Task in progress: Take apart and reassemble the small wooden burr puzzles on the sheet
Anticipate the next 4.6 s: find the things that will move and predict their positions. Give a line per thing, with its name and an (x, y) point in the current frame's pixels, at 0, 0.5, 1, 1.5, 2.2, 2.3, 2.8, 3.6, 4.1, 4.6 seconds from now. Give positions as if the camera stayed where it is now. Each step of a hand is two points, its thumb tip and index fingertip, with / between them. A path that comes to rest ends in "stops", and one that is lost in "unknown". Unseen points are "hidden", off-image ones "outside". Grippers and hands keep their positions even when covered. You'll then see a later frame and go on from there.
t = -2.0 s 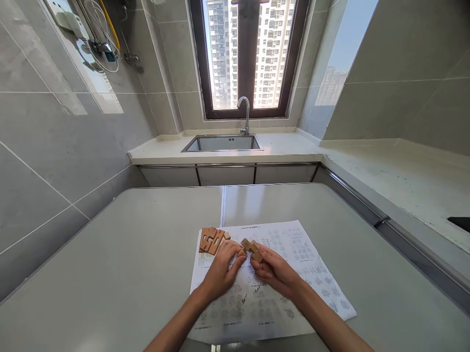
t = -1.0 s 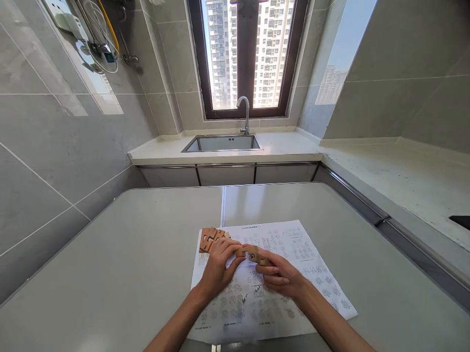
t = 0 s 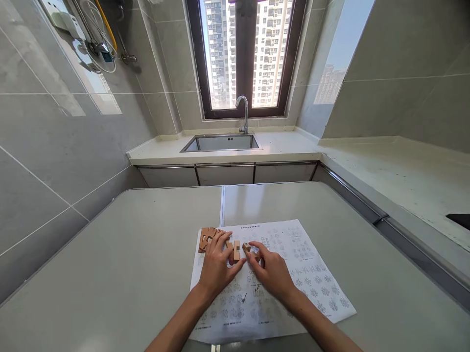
light notched wooden piece: (229, 248) (229, 247) (228, 251) hidden hidden hidden (213, 259) stops
light notched wooden piece: (236, 250) (236, 247) (234, 247) (231, 242) (226, 242) (225, 242) (221, 243) stops
light wooden piece with a dark mark: (250, 249) (245, 248) (244, 249) (237, 244) (230, 244) stops
left hand: (242, 256)/(233, 264) (242, 257)/(234, 235) (240, 257)/(232, 238) (238, 256)/(238, 246) (237, 254)/(239, 250) (233, 251)/(236, 249) (247, 277)/(251, 281) (246, 277)/(247, 281) stops
right hand: (250, 253)/(248, 246) (248, 256)/(248, 248) (247, 257)/(248, 252) (249, 266)/(237, 259) (253, 258)/(247, 251) (252, 258)/(246, 252) (251, 259)/(246, 261) stops

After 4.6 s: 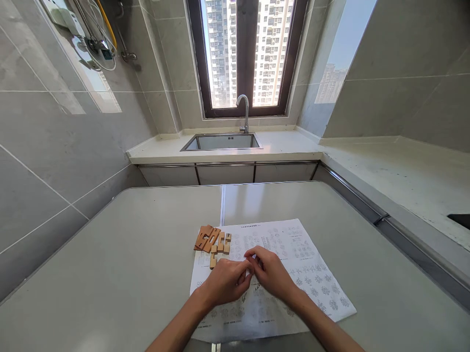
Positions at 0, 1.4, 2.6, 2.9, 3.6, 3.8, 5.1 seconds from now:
reddish-brown slotted wooden slat: (200, 238) (200, 235) (205, 230) (206, 228) (204, 225) (220, 229) (268, 233)
reddish-brown slotted wooden slat: (206, 237) (207, 233) (208, 233) (209, 231) (206, 231) (221, 236) (245, 243)
reddish-brown notched wooden slat: (211, 240) (211, 240) (209, 237) (209, 236) (206, 236) (225, 244) (254, 255)
left hand: (246, 275)/(246, 280) (206, 236)/(203, 231) (204, 237)/(202, 240) (206, 238)/(203, 239) (207, 236)/(204, 237) (226, 242)/(225, 245) (255, 241)/(257, 245)
right hand: (251, 258)/(246, 261) (251, 259)/(245, 262) (252, 259)/(245, 261) (252, 258)/(245, 261) (250, 258)/(245, 261) (249, 251)/(244, 254) (272, 231)/(269, 235)

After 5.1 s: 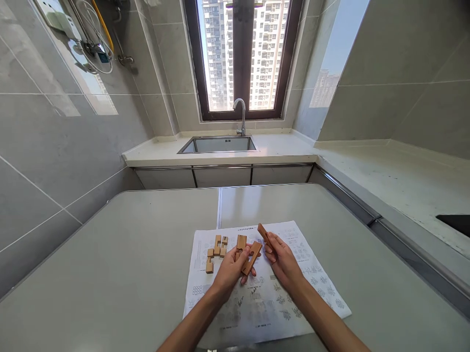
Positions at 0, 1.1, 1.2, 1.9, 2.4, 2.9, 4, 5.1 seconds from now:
reddish-brown slotted wooden slat: (265, 237) (260, 236) (259, 236) (253, 235) (253, 238) (253, 240) (248, 244) (244, 246)
reddish-brown notched wooden slat: (251, 258) (257, 266) (250, 274) stops
left hand: (252, 245)/(254, 248) (249, 248)/(251, 257) (247, 247)/(250, 260) (244, 244)/(246, 259) (243, 244)/(243, 259) (244, 245)/(243, 261) (240, 244)/(242, 259) (243, 247)/(244, 259)
right hand: (268, 234)/(266, 238) (265, 236)/(264, 238) (263, 237)/(264, 237) (258, 244)/(252, 232) (258, 247)/(249, 235) (259, 246)/(251, 233) (254, 256)/(245, 238) (252, 257)/(243, 240)

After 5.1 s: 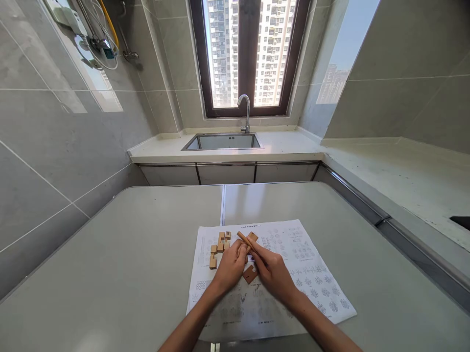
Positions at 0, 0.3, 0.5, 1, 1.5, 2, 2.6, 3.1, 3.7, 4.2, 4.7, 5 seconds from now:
reddish-brown slotted wooden slat: (248, 242) (248, 242) (249, 242) (242, 236) (241, 233) (243, 235) (252, 244) (255, 246) (256, 249) hidden hidden hidden
reddish-brown slotted wooden slat: (248, 242) (249, 242) (248, 241) (241, 235) (241, 232) (243, 233) (252, 242) (253, 246) (251, 249) hidden hidden hidden
reddish-brown notched wooden slat: (252, 273) (252, 273) (252, 273) (253, 271) (257, 258) (262, 259) (279, 239) (264, 239) (257, 242) (258, 243) stops
left hand: (246, 244)/(247, 255) (246, 244)/(249, 254) (245, 242)/(246, 254) (236, 239)/(241, 248) (238, 237)/(242, 245) (239, 238)/(242, 248) (250, 248)/(253, 253) (251, 251)/(252, 256) (254, 254)/(254, 259) stops
right hand: (255, 253)/(247, 236) (255, 252)/(245, 236) (253, 253)/(249, 233) (252, 288)/(253, 268) (252, 262)/(258, 262) (258, 252)/(257, 254) (280, 227)/(275, 237) (268, 236)/(257, 231) (263, 241)/(253, 229) (259, 247)/(252, 233) (256, 253)/(252, 233) (258, 249)/(253, 232)

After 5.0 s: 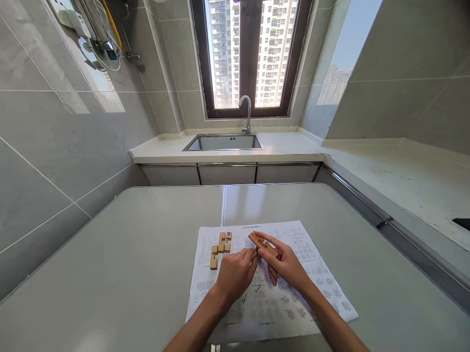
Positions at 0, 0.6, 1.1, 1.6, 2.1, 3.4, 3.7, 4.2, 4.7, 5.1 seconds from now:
reddish-brown slotted wooden slat: hidden hidden hidden hidden hidden (251, 248) (252, 245) (254, 239) (251, 241) (251, 242)
reddish-brown notched wooden slat: (263, 245) (259, 246) (258, 247) (258, 246) (253, 244) (253, 242) (254, 243) (254, 243) (253, 246) (253, 247)
left hand: (255, 256)/(254, 262) (251, 256)/(252, 262) (251, 256)/(252, 263) (253, 256)/(254, 263) (251, 252)/(253, 257) (251, 250)/(249, 240) (252, 252)/(252, 233) (248, 255)/(249, 231) stops
right hand: (259, 250)/(254, 233) (255, 253)/(251, 234) (255, 254)/(249, 236) (255, 252)/(249, 234) (260, 245)/(251, 232) (260, 243)/(258, 227) (259, 244)/(257, 230) (260, 242)/(262, 247) (255, 247)/(259, 251) (254, 248)/(257, 254)

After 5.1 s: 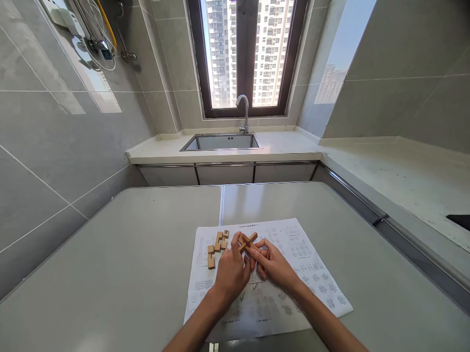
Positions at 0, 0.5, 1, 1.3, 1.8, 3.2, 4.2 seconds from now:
light notched wooden piece: (211, 257) (211, 257) (211, 257) (211, 257) hidden (222, 257) (228, 255)
light notched wooden piece: (219, 242) (219, 242) (219, 242) (219, 242) (217, 242) (229, 256) (237, 259)
light wooden piece with a dark mark: (225, 241) (225, 241) (225, 241) (225, 241) (224, 240) (238, 249) (247, 240)
reddish-brown slotted wooden slat: (246, 241) (260, 228) (285, 220) stops
reddish-brown slotted wooden slat: (248, 242) (260, 233) (284, 224) stops
reddish-brown notched wooden slat: (250, 246) (262, 234) (288, 226) stops
left hand: (247, 256)/(243, 231) (245, 256)/(241, 232) (245, 259)/(245, 235) (244, 254)/(248, 242) (226, 257)/(223, 228) (231, 272)/(231, 246) (238, 277)/(236, 241)
right hand: (251, 247)/(254, 253) (265, 234)/(266, 244) (287, 227)/(291, 232) (290, 224)/(292, 232) (286, 222)/(284, 231) (245, 270)/(235, 258) (247, 246)/(248, 243)

